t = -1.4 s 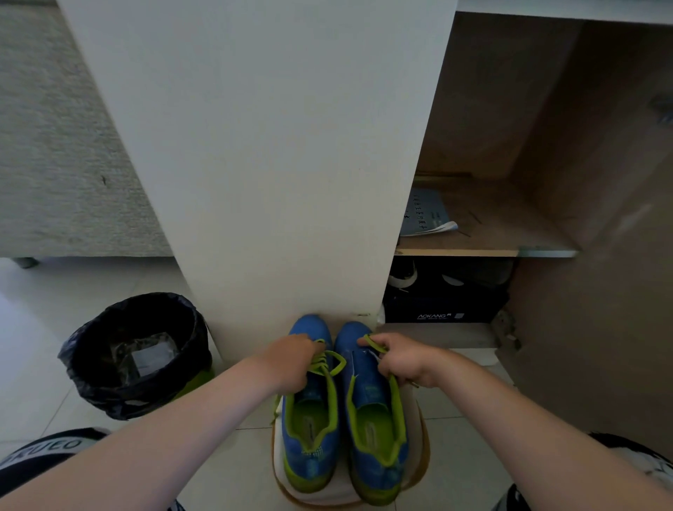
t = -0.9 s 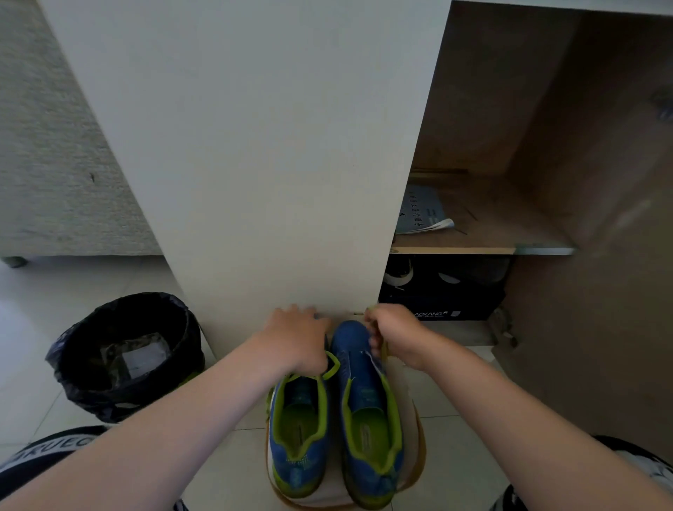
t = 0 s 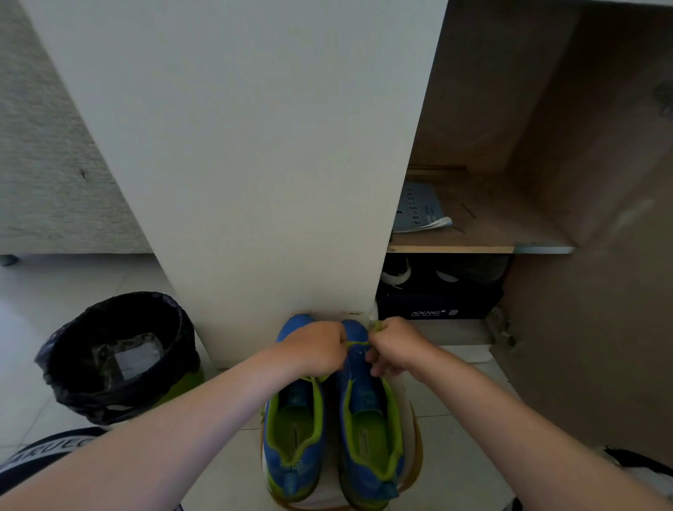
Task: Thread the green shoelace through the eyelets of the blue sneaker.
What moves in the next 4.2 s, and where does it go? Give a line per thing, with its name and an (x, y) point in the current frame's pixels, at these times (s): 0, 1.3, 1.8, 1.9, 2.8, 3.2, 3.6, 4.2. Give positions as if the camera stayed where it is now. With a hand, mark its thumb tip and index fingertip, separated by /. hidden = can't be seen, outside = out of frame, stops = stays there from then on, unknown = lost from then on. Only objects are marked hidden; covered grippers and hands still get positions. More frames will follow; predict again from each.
green shoelace: (361, 341) (359, 349) (354, 353) (354, 353) (355, 355) (356, 355) (355, 354) (351, 318)
left hand: (341, 346)/(340, 355) (345, 356)/(330, 359) (348, 355)/(351, 359) (346, 355)/(347, 359) (349, 354)/(347, 365) (349, 347)/(358, 354) (350, 345)/(349, 350) (332, 281)/(337, 286)
right hand: (373, 344)/(369, 349) (362, 348)/(361, 353) (368, 353)/(370, 361) (366, 356)/(370, 362) (368, 354)/(370, 360) (365, 355)/(371, 355) (361, 359)/(367, 366) (346, 328)/(366, 339)

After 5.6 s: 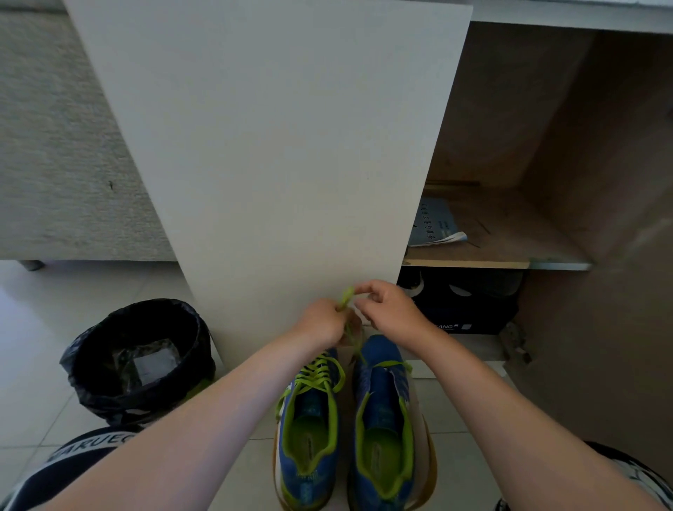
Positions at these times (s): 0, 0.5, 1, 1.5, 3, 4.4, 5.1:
green shoelace: (347, 301) (337, 350) (369, 359) (385, 328) (377, 359) (371, 346) (311, 351)
left hand: (349, 314)/(358, 328) (288, 314)/(286, 312) (366, 360)/(370, 346) (369, 322)/(372, 322) (383, 317)/(382, 335) (373, 335)/(358, 343) (379, 362)/(378, 373)
right hand: (359, 300)/(349, 294) (387, 368)/(390, 359) (384, 355)/(379, 357) (383, 316)/(381, 319) (367, 331)/(364, 343) (388, 331)/(382, 326) (389, 376)/(407, 380)

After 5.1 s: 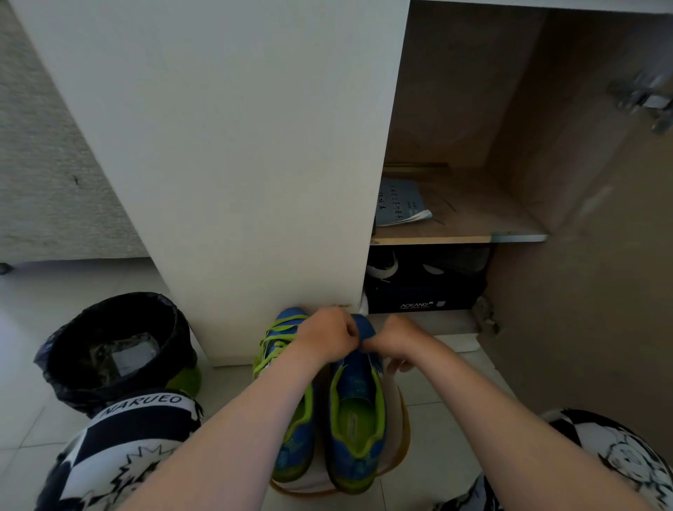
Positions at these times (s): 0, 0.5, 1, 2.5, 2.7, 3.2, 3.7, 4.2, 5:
green shoelace: (286, 331) (289, 331) (290, 330) (297, 329) (297, 328) (297, 330) (382, 329) (374, 353) (352, 346)
left hand: (351, 337)/(351, 347) (349, 335)/(361, 334) (358, 334)/(362, 337) (360, 343)/(365, 344) (361, 344)/(365, 346) (364, 358)/(364, 347) (358, 358)/(365, 320) (346, 350)/(365, 339) (340, 350)/(347, 324)
right hand: (362, 349)/(379, 352) (376, 349)/(377, 355) (376, 349)/(378, 353) (381, 349)/(381, 355) (381, 349)/(380, 355) (379, 352)/(379, 358) (410, 298)/(402, 297) (384, 341)/(381, 347) (379, 345)/(364, 349)

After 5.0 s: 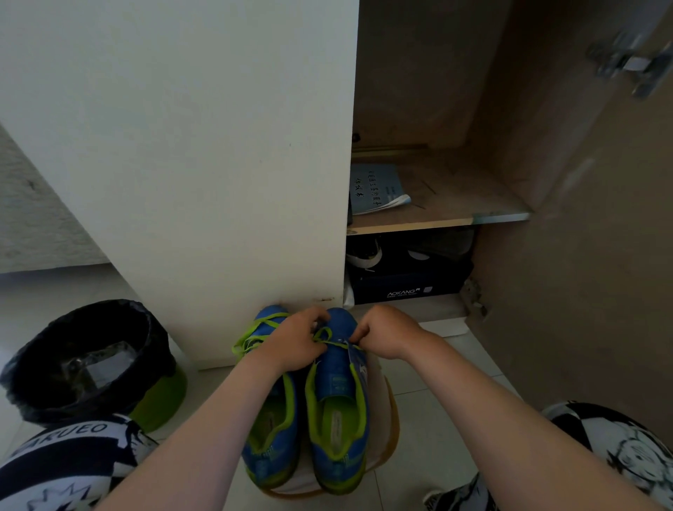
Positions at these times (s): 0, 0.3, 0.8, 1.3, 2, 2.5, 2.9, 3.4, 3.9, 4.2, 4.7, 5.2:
green shoelace: (334, 341) (332, 340) (344, 344) (324, 321) (339, 330) (321, 316) (276, 312) (328, 321) (332, 316) (334, 326) (276, 316) (337, 336)
blue sneaker with green lining: (336, 400) (339, 399) (340, 399) (340, 400) (340, 401) (343, 401) (341, 400) (345, 399) stops
left hand: (323, 346)/(329, 318) (310, 337)/(320, 323) (336, 345)/(341, 333) (305, 284)/(307, 284) (342, 333)/(347, 324) (275, 281)/(286, 287) (342, 333)/(339, 332) (309, 319)/(321, 322) (329, 297)/(332, 308) (340, 313)/(339, 318) (348, 329)/(348, 326) (346, 329)/(348, 330)
right hand: (362, 338)/(347, 343) (374, 329)/(367, 335) (368, 329)/(367, 340) (371, 328)/(363, 338) (340, 339)/(345, 344) (342, 349)/(342, 345) (336, 344)/(349, 351) (349, 343)/(362, 348) (352, 339)/(358, 344) (356, 339)/(359, 342) stops

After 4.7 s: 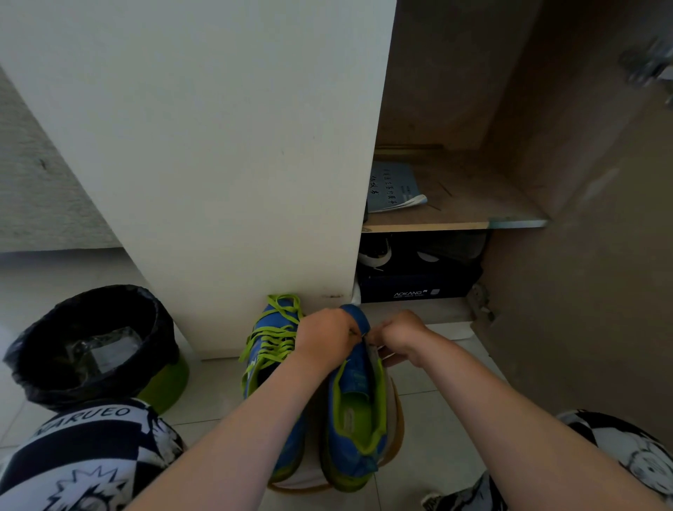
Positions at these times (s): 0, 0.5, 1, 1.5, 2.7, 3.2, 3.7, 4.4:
green shoelace: (286, 311) (347, 334) (350, 336) (352, 335) (344, 328) (372, 316) (367, 331) (350, 339)
left hand: (358, 328)/(357, 325) (356, 328)/(357, 328) (355, 327)/(352, 329) (358, 331)/(353, 329) (344, 343)/(335, 295) (346, 345)/(332, 302) (337, 342)/(328, 306) (342, 345)/(324, 317)
right hand: (370, 340)/(371, 343) (370, 340)/(372, 342) (369, 340)/(372, 343) (370, 343)/(371, 348) (366, 316)/(373, 324) (399, 272)/(388, 282) (397, 314)/(401, 323) (379, 327)/(384, 333)

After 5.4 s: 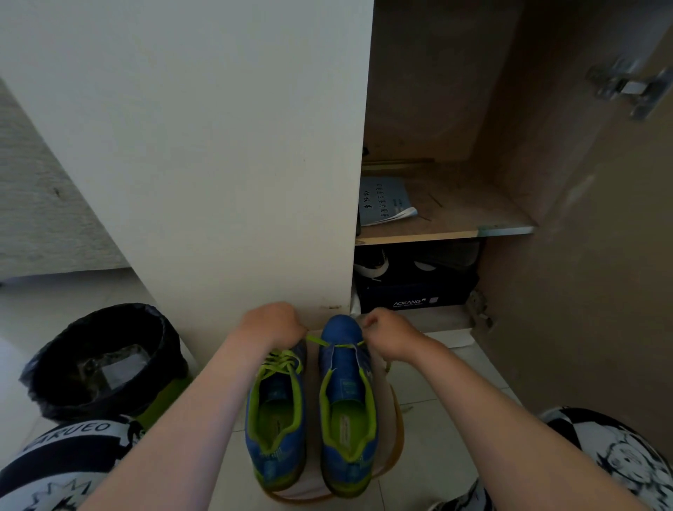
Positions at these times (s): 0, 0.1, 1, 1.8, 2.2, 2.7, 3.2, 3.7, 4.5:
green shoelace: (334, 345) (329, 342) (330, 272) (318, 83) (339, 133) (334, 345) (344, 339) (334, 344) (338, 347)
blue sneaker with green lining: (347, 406) (347, 406) (347, 406) (347, 406) (347, 406) (347, 406) (347, 406) (334, 395) (337, 394)
left hand: (301, 329)/(289, 332) (287, 316)/(282, 325) (287, 202)/(304, 235) outside outside (285, 282)/(278, 278) (343, 342)/(320, 338) (296, 318)/(304, 308) (305, 338)/(300, 341)
right hand: (368, 332)/(364, 335) (363, 313)/(359, 315) (336, 181)/(326, 237) outside outside (369, 254)/(366, 265) (352, 319)/(348, 324) (346, 343)/(346, 342) (347, 354)/(346, 342)

